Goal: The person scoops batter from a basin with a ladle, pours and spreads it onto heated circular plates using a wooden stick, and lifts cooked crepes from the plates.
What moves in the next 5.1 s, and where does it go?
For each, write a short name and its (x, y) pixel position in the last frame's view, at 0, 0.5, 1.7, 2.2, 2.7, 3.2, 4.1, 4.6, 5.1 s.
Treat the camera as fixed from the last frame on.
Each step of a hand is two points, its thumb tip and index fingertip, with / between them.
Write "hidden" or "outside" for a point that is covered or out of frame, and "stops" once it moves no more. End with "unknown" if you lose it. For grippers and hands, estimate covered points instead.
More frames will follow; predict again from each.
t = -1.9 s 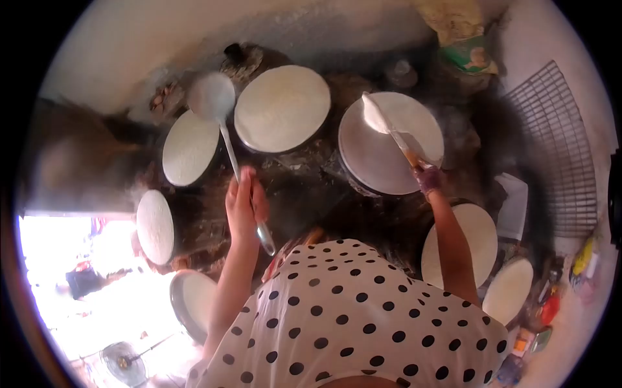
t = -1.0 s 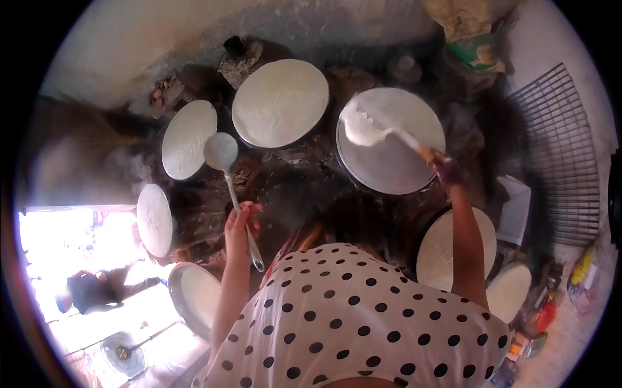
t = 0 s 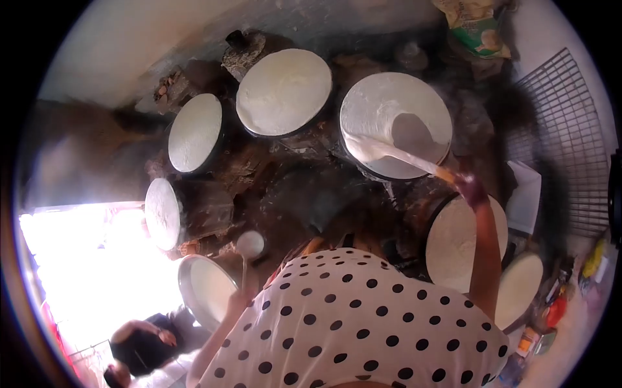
metal ladle: (247, 258) (229, 212) (260, 194) (278, 184) (282, 181) (295, 186) (374, 138) (341, 145) (299, 182)
flat wooden stick: (413, 160) (379, 170) (399, 173) (392, 171) (446, 156) (415, 153) (394, 150) (414, 175) (411, 185)
left hand: (249, 293)/(251, 292) (231, 240)/(238, 236) (254, 224)/(261, 214) (272, 218)/(280, 208) (274, 215)/(282, 205) (281, 221)/(290, 211) (376, 148)/(376, 156) (331, 159)/(340, 158) (290, 198)/(301, 196)
right hand: (455, 172)/(456, 173) (369, 200)/(364, 206) (395, 196)/(387, 204) (396, 210)/(401, 214) (427, 186)/(435, 178) (412, 181)/(414, 175) (391, 186)/(396, 181) (401, 212)/(408, 205) (401, 214)/(409, 208)

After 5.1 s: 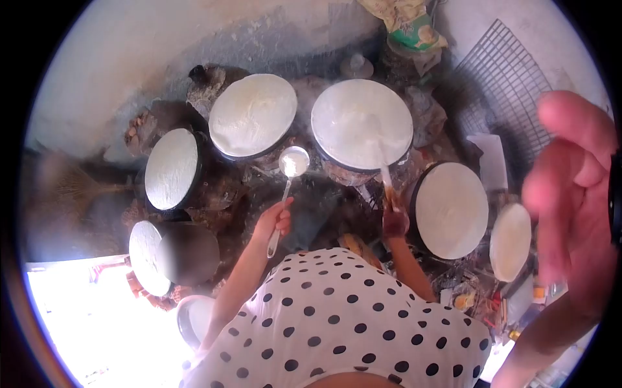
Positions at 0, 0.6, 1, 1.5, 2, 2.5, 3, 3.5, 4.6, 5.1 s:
metal ladle: (288, 188) (276, 200) (266, 201) (257, 193) (201, 236) (184, 224) (206, 205) (278, 221) (278, 338) (222, 353)
flat wooden stick: (385, 173) (354, 176) (330, 177) (229, 209) (207, 257) (197, 247) (207, 231) (273, 255) (271, 295) (204, 331)
round white crepe: (253, 114) (253, 114) (253, 114) (253, 114) (253, 114) (255, 115) (344, 70) (510, 209) hidden hidden
left hand: (283, 204)/(292, 201) (270, 214)/(279, 211) (259, 214)/(268, 210) (259, 216)/(267, 208) (208, 251)/(212, 242) (193, 240)/(197, 232) (207, 225)/(214, 217) (273, 247)/(280, 236) (287, 348)/(284, 339) (226, 354)/(228, 352)
right hand: (384, 201)/(389, 194) (360, 201)/(365, 191) (360, 208)/(366, 203) (276, 227)/(287, 231) (277, 179)/(285, 171) (215, 147)/(217, 133) (369, 72)/(375, 74) (507, 250)/(505, 247) (304, 298)/(304, 298) (208, 324)/(204, 320)

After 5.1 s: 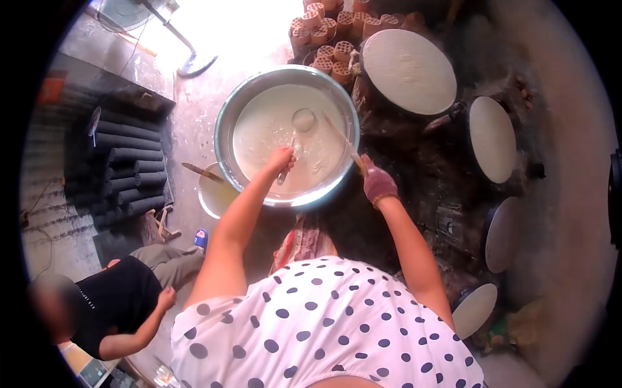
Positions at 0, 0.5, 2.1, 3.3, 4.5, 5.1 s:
metal ladle: (294, 140) (314, 134) (511, 228) (554, 217) (516, 206) (510, 212)
flat wooden stick: (350, 149) (343, 151) (478, 266) (495, 269) (522, 247) (519, 254)
left hand: (292, 148)/(294, 150) (309, 144)/(310, 143) (507, 223)/(506, 228) (542, 220)/(546, 212) (505, 209)/(506, 208) (499, 223)/(500, 218)
right hand: (365, 171)/(367, 160) (357, 174)/(356, 163) (450, 297)/(465, 296) (484, 265)/(483, 270) (510, 264)/(509, 262) (507, 269)/(508, 269)

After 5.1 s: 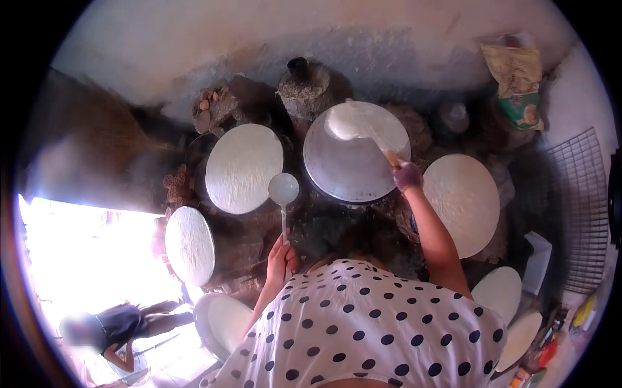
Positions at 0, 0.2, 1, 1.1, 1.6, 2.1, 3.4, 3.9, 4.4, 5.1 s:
metal ladle: (284, 213) (286, 216) (284, 218) (285, 218) (285, 235) (285, 238) (272, 246) (282, 231) (294, 215) (287, 226)
flat wooden stick: (379, 142) (359, 146) (369, 144) (366, 143) (359, 162) (387, 171) (343, 182) (371, 182) (381, 140) (392, 155)
left hand: (286, 243)/(288, 230) (288, 244)/(290, 231) (289, 246)/(290, 234) (290, 246)/(291, 234) (294, 262)/(293, 250) (291, 263)/(290, 252) (272, 273)/(276, 261) (279, 259)/(283, 247) (290, 245)/(295, 232) (284, 255)/(289, 243)
right hand: (394, 168)/(398, 160) (388, 167)/(387, 157) (391, 159)/(390, 151) (388, 157)/(386, 148) (393, 162)/(387, 156) (426, 185)/(422, 170) (352, 201)/(351, 210) (377, 200)/(377, 208) (396, 166)/(392, 168) (389, 182)/(392, 175)

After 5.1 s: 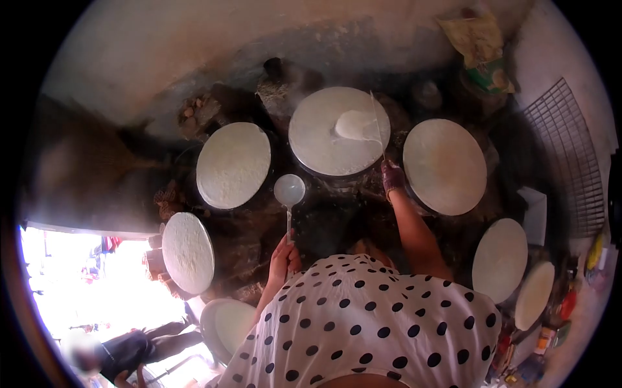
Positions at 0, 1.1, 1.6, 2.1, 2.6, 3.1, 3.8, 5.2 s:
metal ladle: (289, 213) (282, 173) (264, 246) (211, 284) (191, 276) (174, 271) (183, 258) (427, 288)
flat wooden stick: (379, 136) (355, 160) (355, 186) (288, 178) (256, 150) (185, 169) (225, 117) (547, 278)
round white crepe: (233, 165) (233, 165) (233, 165) (233, 165) (233, 165) (232, 169) (229, 165) (553, 295)
left hand: (289, 244)/(293, 232) (285, 189)/(291, 181) (261, 261)/(268, 256) (224, 309)/(224, 297) (200, 294)/(201, 284) (184, 293)/(183, 281) (187, 273)/(189, 263) (408, 311)/(418, 302)
right hand: (381, 162)/(382, 156) (359, 183)/(363, 180) (356, 212)/(362, 203) (300, 211)/(311, 203) (264, 177)/(275, 175) (229, 188)/(235, 185) (242, 142)/(252, 138) (547, 302)/(547, 300)

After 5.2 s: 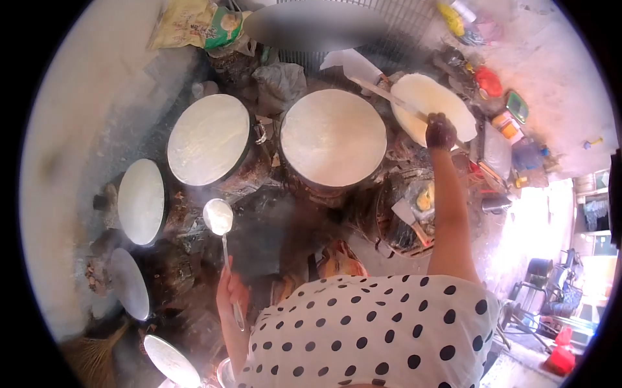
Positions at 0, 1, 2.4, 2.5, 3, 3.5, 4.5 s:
metal ladle: (224, 244) outside outside outside outside (128, 332) (113, 271)
flat wooden stick: (403, 105) (221, 318) outside outside (214, 385) (159, 282) (131, 247)
left hand: (225, 272)/(230, 259) outside/(272, 385) outside outside outside (137, 340)/(135, 332) (120, 277)/(121, 275)
right hand: (434, 121)/(432, 120) (252, 302)/(243, 300) outside outside (222, 369)/(210, 377) (182, 267)/(170, 265) (141, 256)/(144, 248)

